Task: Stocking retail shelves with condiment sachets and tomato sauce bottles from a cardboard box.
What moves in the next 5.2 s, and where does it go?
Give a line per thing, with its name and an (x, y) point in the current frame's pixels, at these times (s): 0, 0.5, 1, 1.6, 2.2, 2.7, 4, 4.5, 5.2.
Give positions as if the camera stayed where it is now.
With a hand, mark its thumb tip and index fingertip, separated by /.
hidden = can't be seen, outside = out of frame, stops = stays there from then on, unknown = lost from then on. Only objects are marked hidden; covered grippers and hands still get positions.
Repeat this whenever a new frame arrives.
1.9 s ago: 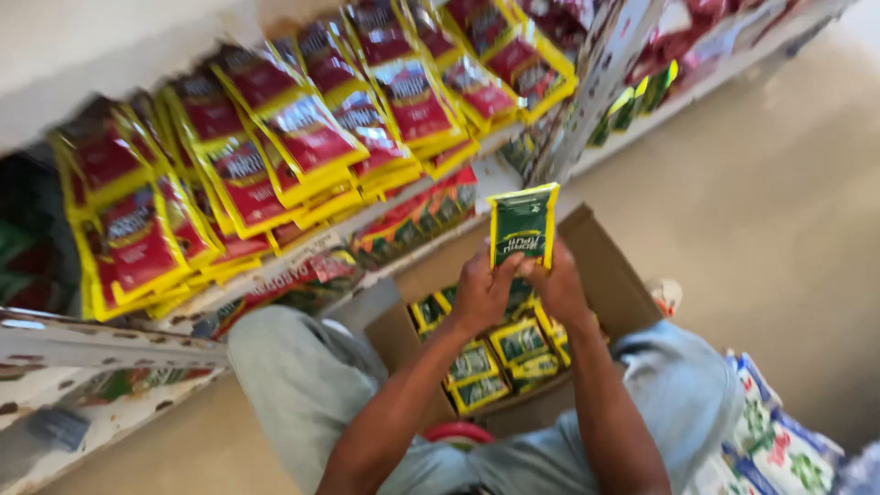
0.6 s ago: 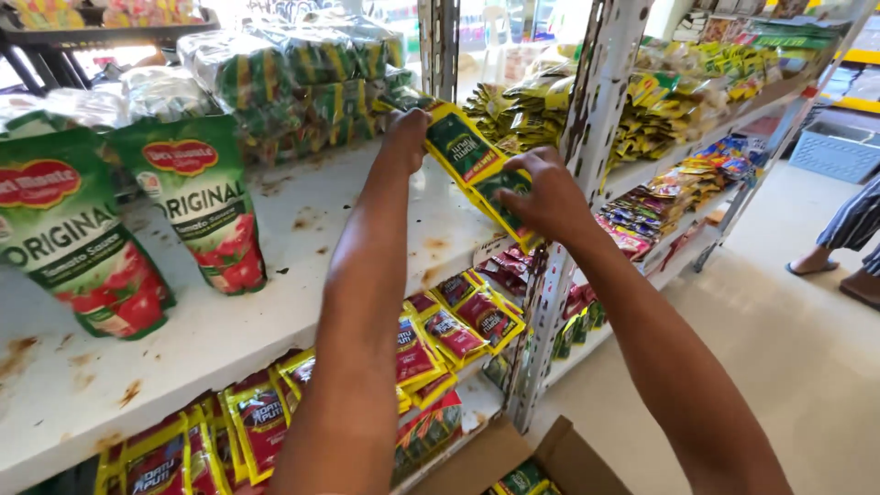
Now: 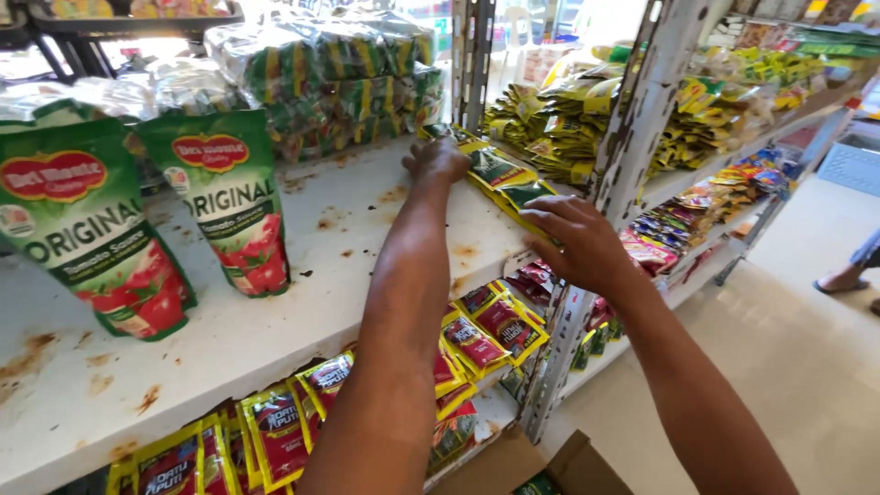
Del Monte tomato sauce pouch: (91, 231) (91, 231) (91, 231) (91, 231) (47, 267) outside hidden outside outside
Del Monte tomato sauce pouch: (230, 202) (230, 202) (230, 202) (230, 202) (94, 253) (34, 261) hidden outside outside
left hand: (467, 158)/(448, 147) (455, 165)/(448, 155) (460, 188)/(454, 173) (195, 257)/(161, 257) (101, 296)/outside (38, 289)/outside unknown
right hand: (528, 240)/(525, 214) (543, 226)/(536, 207) (595, 256)/(590, 233) (361, 294)/(359, 249) (129, 274)/(137, 218) (71, 291)/(55, 255) outside outside outside

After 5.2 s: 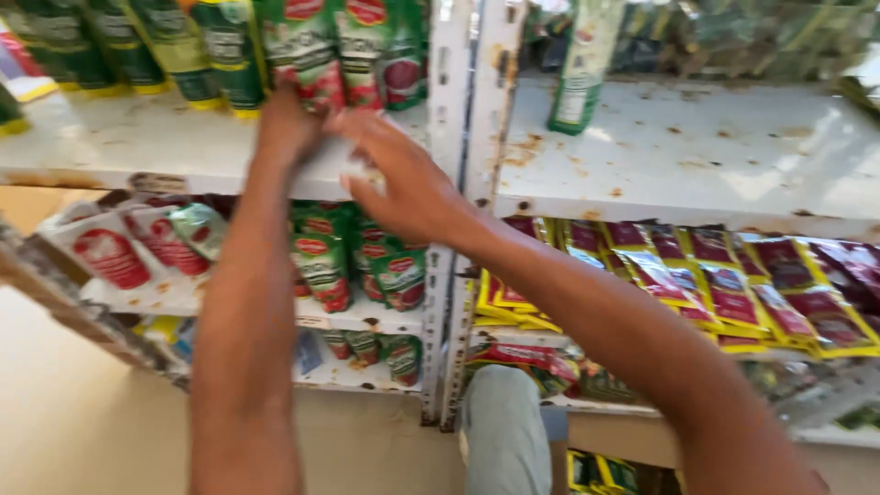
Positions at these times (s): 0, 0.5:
Del Monte tomato sauce pouch: (305, 48) (338, 75)
Del Monte tomato sauce pouch: (583, 62) (592, 43)
left hand: (327, 107)/(296, 81) (632, 128)/(622, 68)
right hand: (349, 183)/(334, 124) (601, 98)/(628, 61)

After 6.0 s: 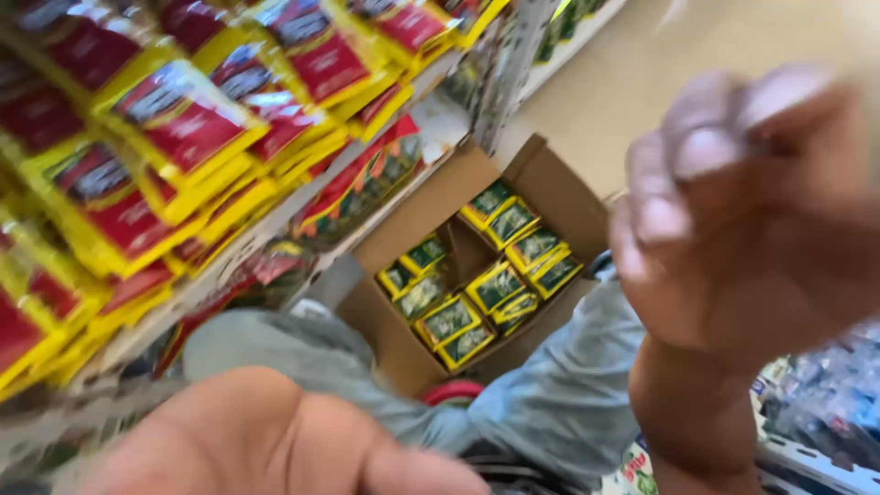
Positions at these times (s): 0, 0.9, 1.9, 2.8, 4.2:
green and yellow sachet strip: (419, 261) (418, 271) (416, 264) (496, 209) (495, 229)
left hand: (271, 256)/(180, 257) (435, 290)/(427, 263) (421, 266)/(414, 242) (478, 248)/(439, 184) (489, 258)/(482, 235)
right hand: (816, 178)/(759, 100) (452, 262)/(449, 260) (445, 271)/(442, 237) (526, 226)/(525, 169) (500, 244)/(498, 219)

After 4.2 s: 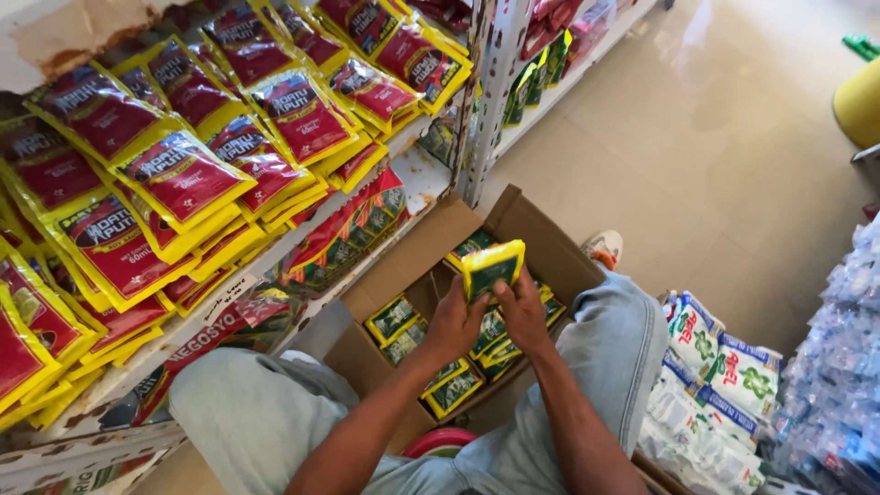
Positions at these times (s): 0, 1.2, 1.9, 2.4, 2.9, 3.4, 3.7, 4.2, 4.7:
green and yellow sachet strip: (492, 269) outside outside outside outside outside outside hidden hidden
left hand: (487, 297)/(480, 276) outside outside outside outside outside (537, 226)/(536, 214) (502, 336)/(500, 318) (491, 368)/(484, 341)
right hand: (497, 284)/(495, 261) outside outside outside outside (616, 18)/outside (593, 148)/(599, 113) (514, 308)/(523, 294) (515, 331)/(533, 313)

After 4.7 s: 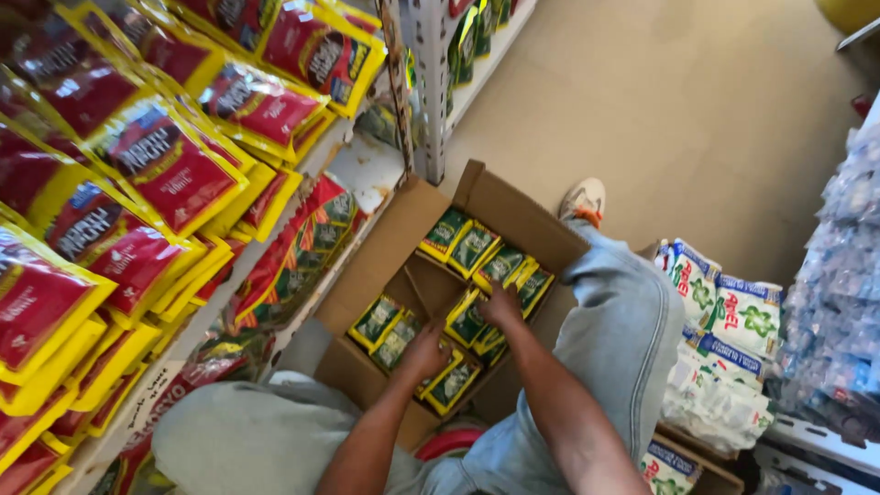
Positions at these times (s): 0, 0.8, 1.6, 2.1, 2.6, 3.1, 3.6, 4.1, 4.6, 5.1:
green and yellow sachet strip: (502, 268) (505, 269) (473, 266) (419, 284) (387, 309) (408, 290) (421, 292) (398, 350) (391, 312) (327, 286)
left hand: (453, 346)/(442, 318) (458, 343)/(450, 323) (450, 306)/(429, 266) (420, 294)/(418, 272) (395, 280)/(389, 270) (433, 323)/(424, 299) (432, 325)/(403, 332) (388, 315)/(362, 273) (417, 320)/(399, 297) (305, 303)/(295, 268)
right hand: (475, 299)/(492, 275) (502, 268)/(506, 279) (500, 246)/(499, 250) (467, 226)/(458, 207) (409, 284)/(431, 218) (418, 258)/(409, 241) (432, 272)/(428, 255) (442, 278)/(437, 270) (392, 294)/(404, 229) (390, 343)/(378, 316)

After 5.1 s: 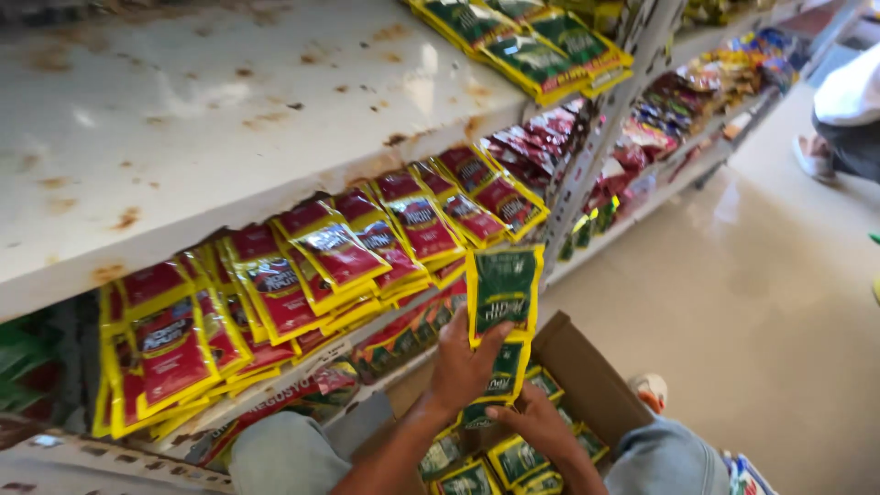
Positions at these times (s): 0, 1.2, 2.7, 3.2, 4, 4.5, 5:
green and yellow sachet strip: (500, 330) outside (597, 26) hidden hidden hidden hidden
left hand: (505, 325)/(500, 307) outside unknown
right hand: (491, 411)/(485, 390) (638, 28)/(634, 7) (689, 106)/(692, 74) (653, 211)/(650, 196) (544, 394)/(543, 391) (531, 426)/(528, 408) (547, 427)/(536, 410)

